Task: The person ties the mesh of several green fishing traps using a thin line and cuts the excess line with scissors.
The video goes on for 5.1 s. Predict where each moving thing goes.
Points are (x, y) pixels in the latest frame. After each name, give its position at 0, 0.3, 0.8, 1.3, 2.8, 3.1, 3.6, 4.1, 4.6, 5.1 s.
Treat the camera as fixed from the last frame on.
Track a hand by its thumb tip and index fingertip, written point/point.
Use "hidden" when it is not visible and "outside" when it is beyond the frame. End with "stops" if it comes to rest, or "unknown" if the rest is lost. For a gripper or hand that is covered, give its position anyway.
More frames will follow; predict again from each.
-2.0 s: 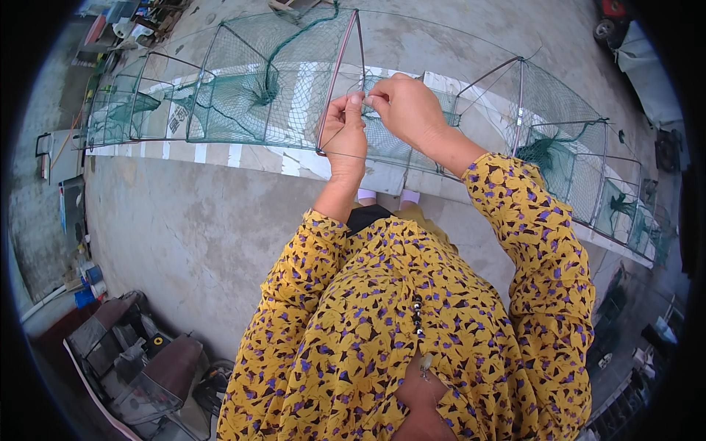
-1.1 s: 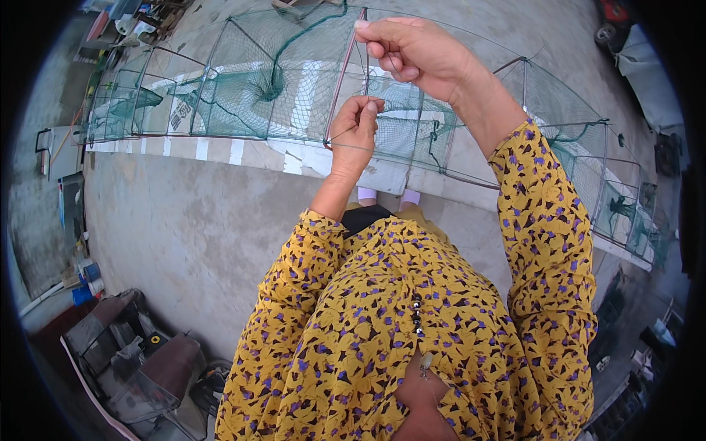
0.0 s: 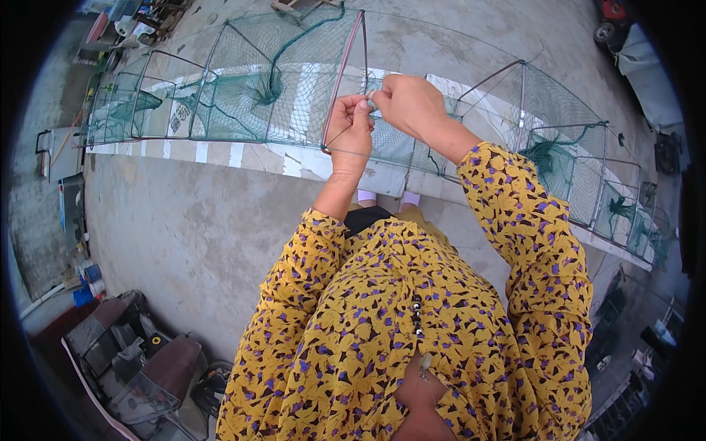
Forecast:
thin green tying line: (367, 99) (366, 98) (340, 90) (331, 71) (371, 18) (378, 19) outside outside (382, 2) outside
left hand: (365, 100)/(365, 101) (365, 102)/(364, 104) (375, 111)/(372, 108) (379, 112)/(375, 108) (361, 7)/(369, 10) (352, 5)/(356, 5) outside (376, 3)/outside (359, 9)/(363, 5) (368, 7)/(371, 4)
right hand: (378, 94)/(388, 95) (375, 94)/(380, 100) (298, 70)/(306, 77) (269, 39)/(269, 42) (369, 28)/(365, 36) (379, 33)/(370, 41) outside outside outside outside

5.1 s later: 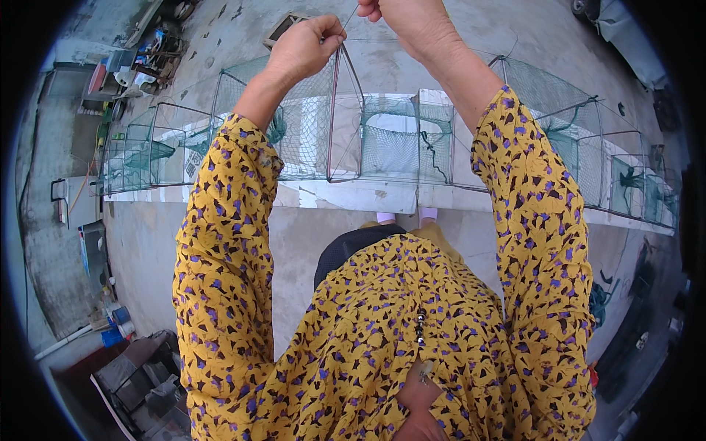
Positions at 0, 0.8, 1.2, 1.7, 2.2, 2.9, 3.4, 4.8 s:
thin green tying line: (350, 19) (357, 71) (350, 77) (375, 52) (359, 23) (386, 20) (366, 67) (373, 21)
left hand: (340, 40)/(342, 36) (342, 45)/(346, 40) (343, 45)/(347, 41) (346, 47)/(347, 44) (352, 50)/(354, 50) (354, 46)/(353, 46) (357, 46)/(359, 42) (381, 50)/(378, 51)
right hand: outside (360, 79)/(364, 78) (349, 85)/(357, 79) (381, 36)/(381, 43) outside outside (370, 87)/(374, 82) outside

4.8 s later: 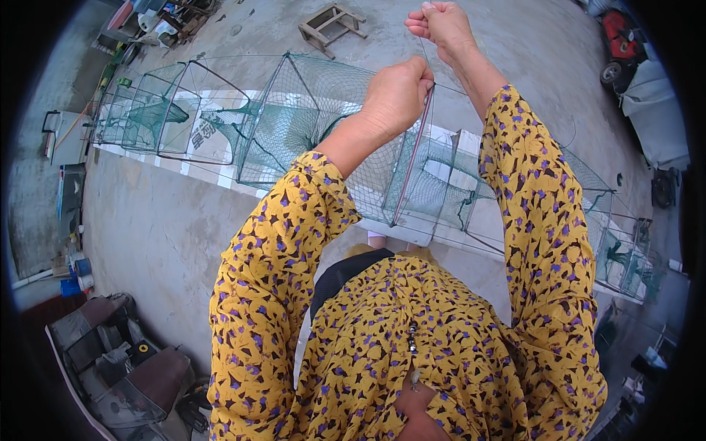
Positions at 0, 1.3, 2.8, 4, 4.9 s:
green mesh trap funnel: hidden (532, 182) (403, 109) (402, 105) (392, 111)
left hand: (426, 80)/(422, 80) (420, 217)/(425, 218) (405, 127)/(393, 107) (412, 106)/(381, 94) (379, 106)/(364, 93)
right hand: (421, 10)/(412, 13) (530, 247)/(528, 234) (518, 147)/(567, 119) (523, 128)/(537, 72) (465, 128)/(506, 79)

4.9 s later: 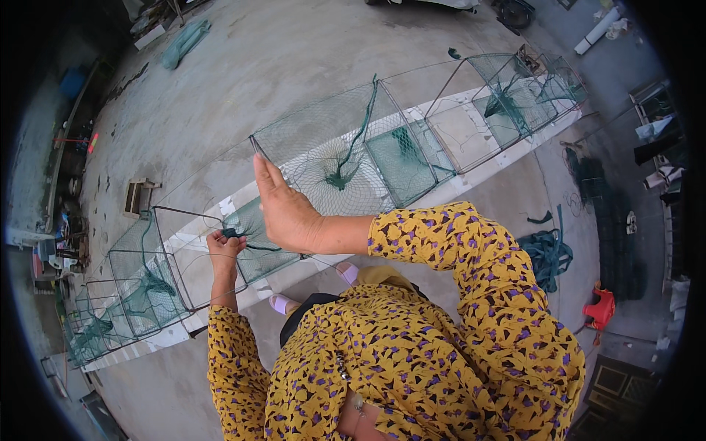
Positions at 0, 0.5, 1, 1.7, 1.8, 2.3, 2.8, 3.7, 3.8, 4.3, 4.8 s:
thin green tying line: hidden hidden hidden (244, 219) (241, 224) (226, 227) (248, 219) (228, 221) (236, 217) stops
left hand: (236, 233)/(223, 230) (225, 239)/(221, 237) (217, 247)/(217, 242) (222, 222)/(223, 225) (221, 227)/(223, 231) (225, 226)/(228, 229) (234, 226)/(233, 228) (211, 240)/(209, 238) (219, 234)/(217, 233) (225, 234)/(221, 228) (218, 233)/(217, 231)
right hand: (268, 210)/(267, 156) (245, 168)/(253, 112) (233, 135)/(241, 141) (242, 125)/(255, 118) (224, 131)/(233, 118) (244, 232)/(231, 227) (264, 211)/(257, 202) (274, 218)/(268, 206) (278, 211)/(272, 200) (279, 216)/(274, 204) (279, 208)/(272, 205)

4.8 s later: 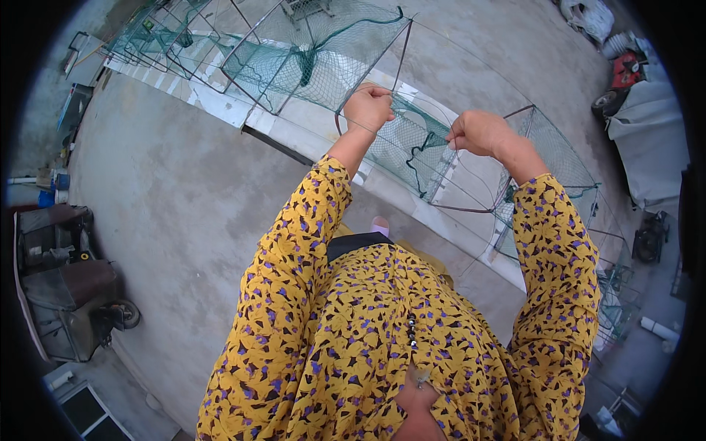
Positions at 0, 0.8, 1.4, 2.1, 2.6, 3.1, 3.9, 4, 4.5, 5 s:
green mesh trap funnel: (418, 130) (414, 136) (429, 130) (449, 147) (445, 147) (440, 144) (422, 138) stops
thin green tying line: (421, 112) (422, 115) (425, 111) (434, 126) (463, 157) (506, 186) (438, 124) (437, 129) stops
left hand: (391, 97)/(391, 94) (387, 96)/(388, 96) (402, 113)/(396, 99) (429, 128)/(430, 128) (420, 123)/(420, 123) (419, 121)/(419, 121) (424, 122)/(426, 124) (424, 122)/(427, 126) (427, 126)/(428, 128) (428, 136)/(425, 131)
right hand: (457, 147)/(452, 138) (458, 142)/(457, 137) (454, 144)/(451, 140) (442, 127)/(442, 123) (513, 191)/(515, 179) (598, 219)/(603, 218) (444, 110)/(451, 112) (440, 124)/(442, 124) (439, 129)/(439, 126) (443, 133)/(439, 126)

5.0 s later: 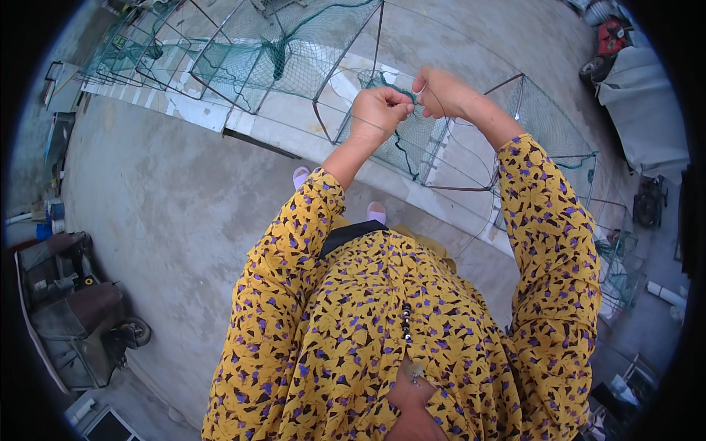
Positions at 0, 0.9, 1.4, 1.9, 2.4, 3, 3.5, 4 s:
thin green tying line: (417, 104) (435, 88) (441, 94) (434, 124) (430, 103) (445, 93) (427, 95) (430, 111)
left hand: (409, 109)/(406, 105) (425, 115)/(424, 107) (428, 117)/(428, 114) (423, 117)/(425, 115) (428, 118)/(428, 116) (448, 124)/(434, 119) (426, 114)/(417, 114) (417, 113)/(416, 113)
right hand: (424, 104)/(419, 98) (439, 63)/(440, 67) (438, 59)/(441, 61) (451, 141)/(456, 133) (440, 112)/(442, 107) (457, 38)/(457, 40) (445, 93)/(447, 90) (455, 103)/(454, 101)

